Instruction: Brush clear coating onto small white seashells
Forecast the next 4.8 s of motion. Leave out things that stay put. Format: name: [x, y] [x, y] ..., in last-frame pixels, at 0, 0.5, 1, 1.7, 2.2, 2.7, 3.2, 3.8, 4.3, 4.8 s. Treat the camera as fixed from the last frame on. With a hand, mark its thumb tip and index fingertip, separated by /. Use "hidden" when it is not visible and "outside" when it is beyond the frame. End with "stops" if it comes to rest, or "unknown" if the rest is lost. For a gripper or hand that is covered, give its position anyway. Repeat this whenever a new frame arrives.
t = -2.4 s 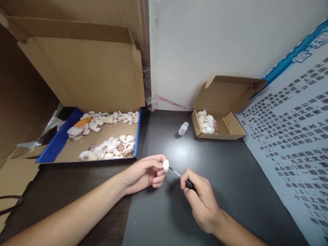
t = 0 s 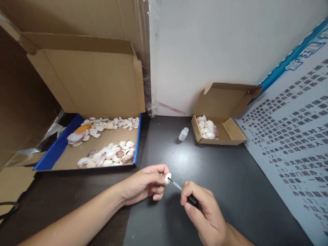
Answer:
left hand: [169, 182]/[164, 179] [169, 182]/[164, 179] [167, 182]/[164, 179] [167, 183]/[165, 180] [167, 183]/[165, 180] [167, 183]/[165, 179] [167, 183]/[165, 179] [166, 184]/[165, 179] [164, 184]/[162, 180] [167, 189]/[162, 185]
right hand: [187, 204]/[186, 210] [189, 201]/[189, 208] [189, 198]/[188, 205] [189, 200]/[187, 206] [190, 201]/[188, 207] [190, 205]/[187, 210] [188, 203]/[185, 206] [190, 203]/[188, 206] [182, 202]/[181, 201] [181, 199]/[186, 204]

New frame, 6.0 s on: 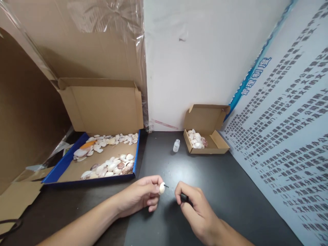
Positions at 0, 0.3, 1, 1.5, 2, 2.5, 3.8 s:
black-capped applicator brush: [179, 194] [177, 198] [177, 199] [177, 198] [178, 199] [175, 203] [175, 201]
right hand: [184, 205]/[183, 207] [184, 211]/[181, 212] [182, 211]/[180, 214] [181, 210]/[180, 213] [182, 212]/[180, 216] [181, 212]/[180, 218] [183, 216]/[180, 217]

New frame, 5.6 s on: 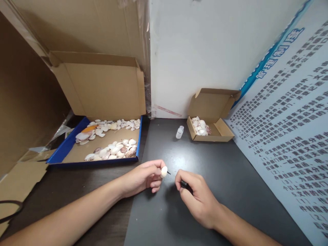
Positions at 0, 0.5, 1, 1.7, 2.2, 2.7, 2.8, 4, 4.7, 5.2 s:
right hand: [182, 191]/[182, 194] [184, 198]/[181, 200] [183, 195]/[180, 196] [183, 196]/[182, 196] [182, 197]/[182, 198] [183, 195]/[182, 198] [182, 191]/[182, 195] [183, 197]/[181, 198] [184, 201]/[182, 201] [185, 203]/[182, 203]

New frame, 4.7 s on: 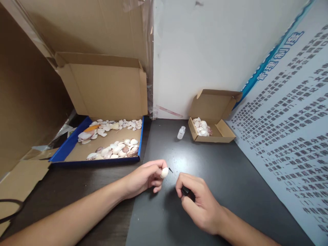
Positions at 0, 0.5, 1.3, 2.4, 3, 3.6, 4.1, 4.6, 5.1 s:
small white seashell: [165, 172] [165, 172] [165, 173] [166, 171] [166, 169] [160, 158] stops
black-capped applicator brush: [181, 184] [182, 185] [182, 184] [185, 183] [183, 179] [178, 166] [173, 172] stops
left hand: [164, 175]/[162, 174] [165, 175]/[162, 174] [163, 177]/[162, 174] [167, 174]/[164, 174] [168, 171]/[164, 172] [161, 159]/[157, 161] stops
right hand: [187, 200]/[185, 201] [188, 203]/[185, 203] [187, 198]/[186, 201] [188, 197]/[189, 200] [184, 188]/[185, 194] [181, 179]/[181, 179] [179, 183]/[178, 185] [177, 183]/[178, 186] [177, 181]/[174, 185]

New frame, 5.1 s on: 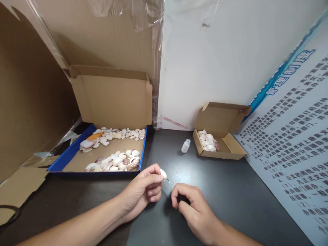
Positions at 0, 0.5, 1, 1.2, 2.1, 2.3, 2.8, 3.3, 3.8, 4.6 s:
small white seashell: [163, 174] [164, 176] [162, 174] [163, 175] [162, 173] [163, 173] [163, 175] [163, 177] [164, 181] [163, 187]
black-capped applicator brush: [176, 191] [175, 189] [177, 188] [176, 190] [175, 194] [174, 194] [174, 193] [174, 195] [175, 195] [176, 204]
left hand: [164, 177]/[157, 179] [164, 180]/[159, 181] [163, 178]/[157, 179] [163, 178]/[156, 178] [163, 177]/[157, 177] [164, 177]/[158, 179] [162, 178]/[159, 180] [163, 181]/[159, 181] [164, 184]/[160, 185] [163, 189]/[160, 191]
right hand: [181, 204]/[177, 210] [181, 203]/[175, 208] [181, 204]/[177, 212] [181, 206]/[176, 212] [179, 211]/[176, 223] [179, 212]/[173, 220] [179, 212]/[173, 219] [178, 213]/[172, 219] [178, 215]/[172, 220] [181, 225]/[176, 228]

